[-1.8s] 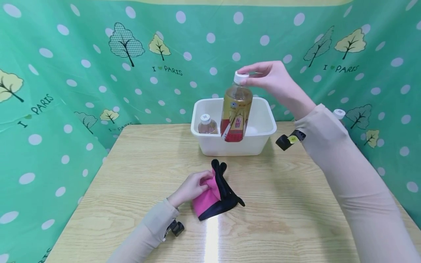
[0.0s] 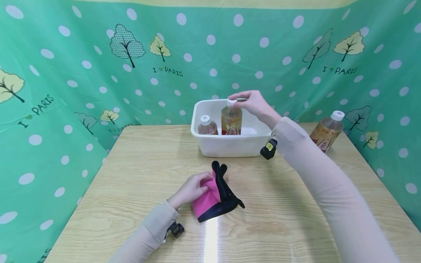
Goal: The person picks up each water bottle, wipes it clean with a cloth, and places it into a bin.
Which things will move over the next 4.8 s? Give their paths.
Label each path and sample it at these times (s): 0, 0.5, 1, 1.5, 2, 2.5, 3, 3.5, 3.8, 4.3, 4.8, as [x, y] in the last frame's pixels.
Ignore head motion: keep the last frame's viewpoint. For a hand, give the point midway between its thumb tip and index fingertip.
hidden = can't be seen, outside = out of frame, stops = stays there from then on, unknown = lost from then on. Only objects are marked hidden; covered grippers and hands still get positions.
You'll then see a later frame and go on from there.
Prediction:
right hand: [228, 101] [227, 107] [227, 112] [228, 115] [227, 118] [230, 117] [239, 111] [260, 106] [274, 105] [295, 103] [317, 100]

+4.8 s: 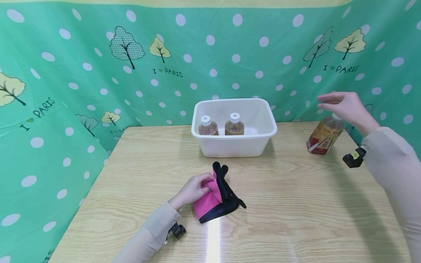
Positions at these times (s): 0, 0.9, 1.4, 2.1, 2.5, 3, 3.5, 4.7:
amber drink bottle with white cap: [326, 134] [326, 134] [327, 133] [325, 135] [313, 138] [298, 143] [277, 152] [243, 170]
right hand: [318, 99] [335, 106] [337, 111] [336, 113] [325, 116] [309, 123] [288, 134] [246, 154]

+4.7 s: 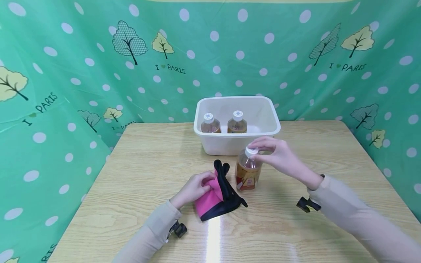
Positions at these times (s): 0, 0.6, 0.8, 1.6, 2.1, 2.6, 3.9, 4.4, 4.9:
pink and black cloth: [219, 194] [219, 195] [219, 194] [222, 192] [226, 190] [226, 184] [225, 186] stops
left hand: [211, 185] [211, 185] [212, 184] [215, 181] [218, 179] [218, 173] stops
right hand: [249, 153] [243, 158] [242, 158] stops

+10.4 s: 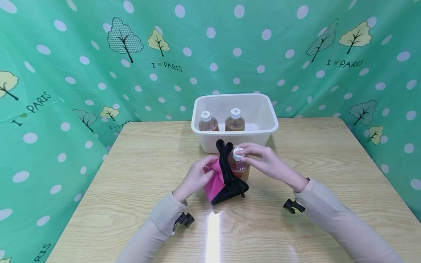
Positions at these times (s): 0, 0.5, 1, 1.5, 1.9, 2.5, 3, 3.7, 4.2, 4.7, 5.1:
pink and black cloth: [223, 178] [223, 180] [222, 185] [220, 188] [221, 186] [224, 181] [225, 181] [222, 187] [221, 189] [221, 186] [223, 183]
left hand: [214, 165] [216, 167] [216, 172] [216, 174] [216, 172] [216, 169] [217, 170] [216, 175] [215, 178] [215, 173] [215, 171]

